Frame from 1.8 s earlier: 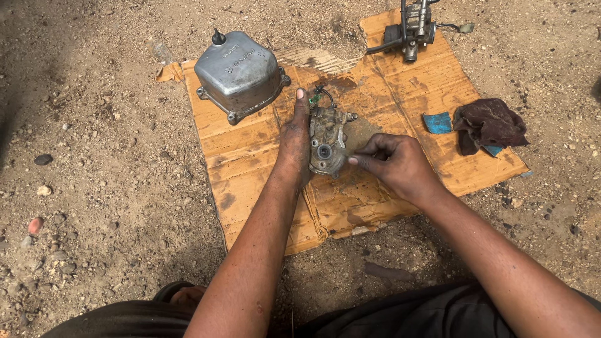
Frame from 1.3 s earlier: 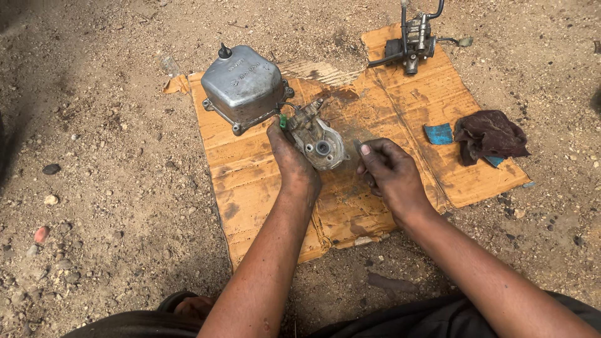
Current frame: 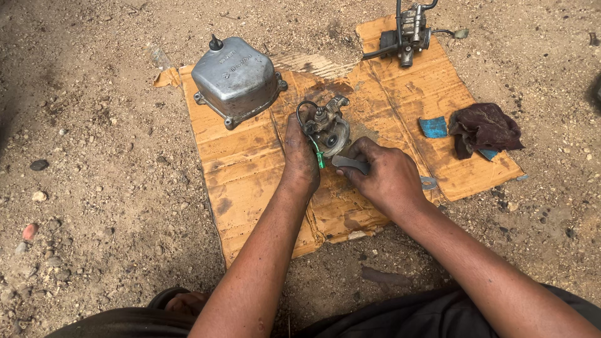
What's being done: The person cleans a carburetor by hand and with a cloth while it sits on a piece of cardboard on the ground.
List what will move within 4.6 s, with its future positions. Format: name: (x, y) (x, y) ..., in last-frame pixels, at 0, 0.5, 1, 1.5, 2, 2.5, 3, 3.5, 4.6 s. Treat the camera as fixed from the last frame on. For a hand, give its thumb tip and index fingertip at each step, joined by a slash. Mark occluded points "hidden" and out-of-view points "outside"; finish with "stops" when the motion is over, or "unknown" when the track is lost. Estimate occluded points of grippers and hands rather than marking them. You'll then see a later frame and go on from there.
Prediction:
metal engine part with green wire connector: (327, 127) (341, 136) (338, 131) (339, 134) (330, 130) (339, 138) (318, 130) (317, 132) (348, 151)
flat metal scraper blade: (357, 165) (362, 169) (359, 169) (360, 165) (358, 166) (358, 169) (374, 147) (372, 148) hidden
left hand: (294, 113)/(316, 110) (314, 117)/(337, 122) (324, 121)/(332, 118) (323, 121)/(332, 118) (302, 114)/(323, 116) (316, 118)/(340, 122) (281, 117)/(304, 114) (280, 119)/(300, 117) (326, 145)/(339, 143)
right hand: (341, 175)/(353, 165) (344, 175)/(353, 169) (345, 177)/(352, 172) (345, 175)/(357, 174) (345, 172)/(359, 172) (344, 177)/(352, 172) (365, 153)/(377, 153) (356, 155)/(367, 153) (354, 167)/(357, 164)

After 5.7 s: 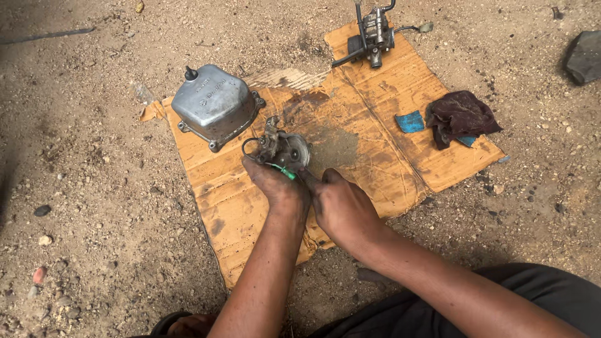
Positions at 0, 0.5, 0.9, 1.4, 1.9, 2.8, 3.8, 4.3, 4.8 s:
metal engine part with green wire connector: (283, 148) (288, 149) (289, 149) (290, 148) (287, 145) (290, 151) (294, 151) (328, 147) (283, 142)
flat metal scraper blade: (305, 177) (321, 183) (315, 183) (309, 177) (307, 173) (321, 183) (391, 143) (384, 113) (349, 113)
left hand: (244, 160)/(266, 142) (251, 142)/(269, 136) (254, 146)/(276, 138) (256, 148)/(273, 139) (253, 140)/(273, 134) (252, 149)/(273, 138) (258, 137)/(278, 133) (322, 148)/(325, 127) (243, 136)/(268, 123)
right hand: (318, 197)/(306, 175) (319, 196)/(317, 188) (313, 186)/(299, 173) (310, 186)/(297, 166) (315, 184)/(303, 167) (314, 188)/(316, 186) (353, 148)/(362, 134) (390, 97)/(372, 121) (355, 129)/(356, 127)

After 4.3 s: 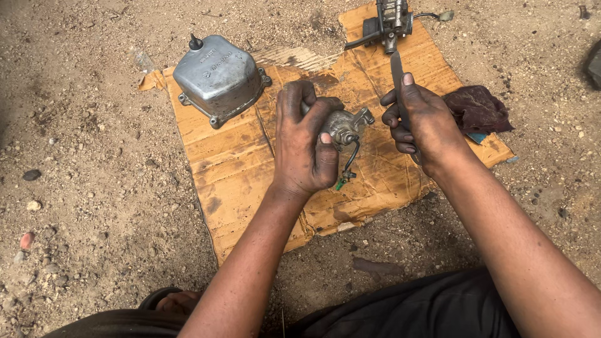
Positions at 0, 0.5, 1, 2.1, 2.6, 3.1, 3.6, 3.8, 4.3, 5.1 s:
metal engine part with green wire connector: (340, 127) (291, 121) (299, 120) (293, 120) (292, 123) (305, 126) (302, 127) (299, 121) (301, 123) (309, 126)
flat metal scraper blade: (401, 94) (362, 93) (339, 160) (329, 161) (323, 158) (333, 158) (330, 159) (320, 154) (320, 152) (333, 155)
left hand: (333, 127)/(338, 105) (250, 113)/(276, 100) (259, 108)/(281, 104) (254, 119)/(275, 108) (250, 128)/(273, 113) (266, 120)/(285, 116) (269, 117)/(289, 113) (261, 121)/(283, 111) (267, 118)/(288, 110) (267, 117)/(288, 112)
right hand: (409, 76)/(387, 103) (368, 110)/(369, 109) (331, 172)/(332, 158) (314, 161)/(311, 148) (313, 162)/(312, 163) (321, 163)/(324, 163) (319, 165)/(321, 164) (327, 164)/(330, 153) (317, 161)/(317, 157) (324, 163)/(332, 164)

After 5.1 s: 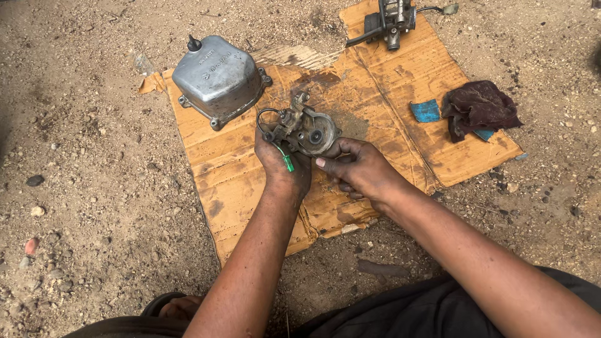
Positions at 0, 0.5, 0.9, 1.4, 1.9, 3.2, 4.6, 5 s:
metal engine part with green wire connector: (306, 128) (303, 126) (312, 125) (309, 127) (312, 129) (306, 130) (312, 142) (311, 141)
left hand: (264, 119)/(285, 114) (267, 121)/(288, 113) (274, 121)/(300, 115) (267, 118)/(296, 109) (270, 114)/(301, 111) (264, 115)/(280, 112) (284, 126)/(300, 123) (281, 122)/(298, 120)
right hand: (322, 165)/(330, 165) (323, 164)/(333, 167) (355, 157)/(350, 149) (325, 163)/(335, 166) (331, 166)/(338, 170) (324, 158)/(332, 167) (352, 164)/(341, 158) (354, 154)/(354, 146)

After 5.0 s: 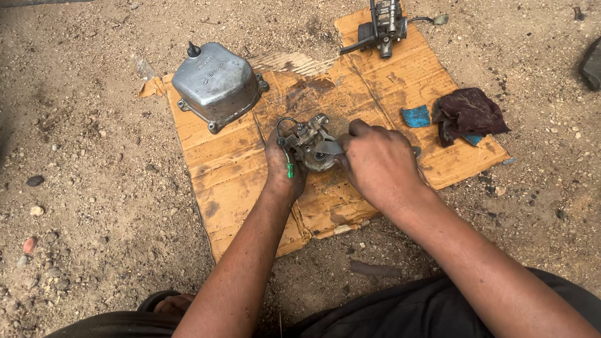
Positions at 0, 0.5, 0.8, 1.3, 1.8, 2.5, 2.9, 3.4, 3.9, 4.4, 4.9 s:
metal engine part with green wire connector: (311, 144) (320, 144) (314, 141) (320, 141) (324, 133) (331, 142) (296, 142) (313, 146) (313, 146) (318, 148) (317, 154)
flat metal scraper blade: (332, 148) (406, 173) (333, 149) (329, 159) (401, 174) (361, 165) (339, 161) (333, 142) (323, 124) (338, 124) (324, 133)
left hand: (282, 126)/(299, 124) (292, 129)/(317, 126) (286, 126)/(311, 124) (296, 128)/(315, 132) (297, 126)/(314, 128) (315, 142)/(316, 133) (264, 130)/(287, 126) (275, 128)/(302, 122) (271, 132)/(303, 122) (279, 133)/(301, 128) (282, 146)/(301, 141)
right hand: (351, 156)/(351, 148) (353, 160)/(350, 152) (337, 153)/(338, 155) (326, 154)/(333, 166) (349, 155)/(346, 151) (353, 165)/(351, 163) (340, 167)/(346, 179) (347, 151)/(340, 144) (341, 140)/(334, 139) (356, 137)/(351, 130) (326, 141)/(332, 157)

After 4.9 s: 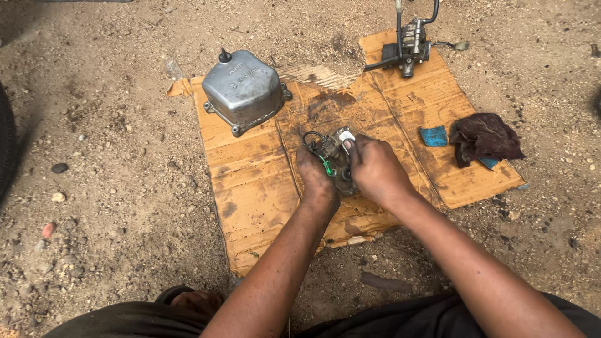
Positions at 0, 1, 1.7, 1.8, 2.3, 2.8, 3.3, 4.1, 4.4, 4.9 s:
metal engine part with green wire connector: (336, 160) (338, 154) (334, 152) (336, 152) (348, 151) (347, 158) (350, 155) (336, 151) (332, 150) (341, 136)
flat metal scraper blade: (347, 139) (351, 134) (361, 129) (356, 135) (366, 133) (420, 129) (361, 131) (356, 137) (350, 142) (336, 148)
left hand: (302, 149)/(321, 146) (310, 144)/(322, 151) (298, 137)/(322, 130) (299, 139)/(324, 130) (315, 129)/(340, 132) (308, 137)/(336, 136) (306, 144)/(330, 133) (298, 134)/(320, 129) (298, 132)/(321, 128) (305, 131)/(331, 131)
right hand: (349, 147)/(353, 164) (355, 143)/(358, 154) (371, 139)/(370, 129) (365, 143)/(366, 135) (377, 142)/(373, 134) (417, 136)/(390, 115) (378, 147)/(376, 139) (372, 146)/(373, 141) (363, 149)/(364, 152) (347, 161)/(352, 161)

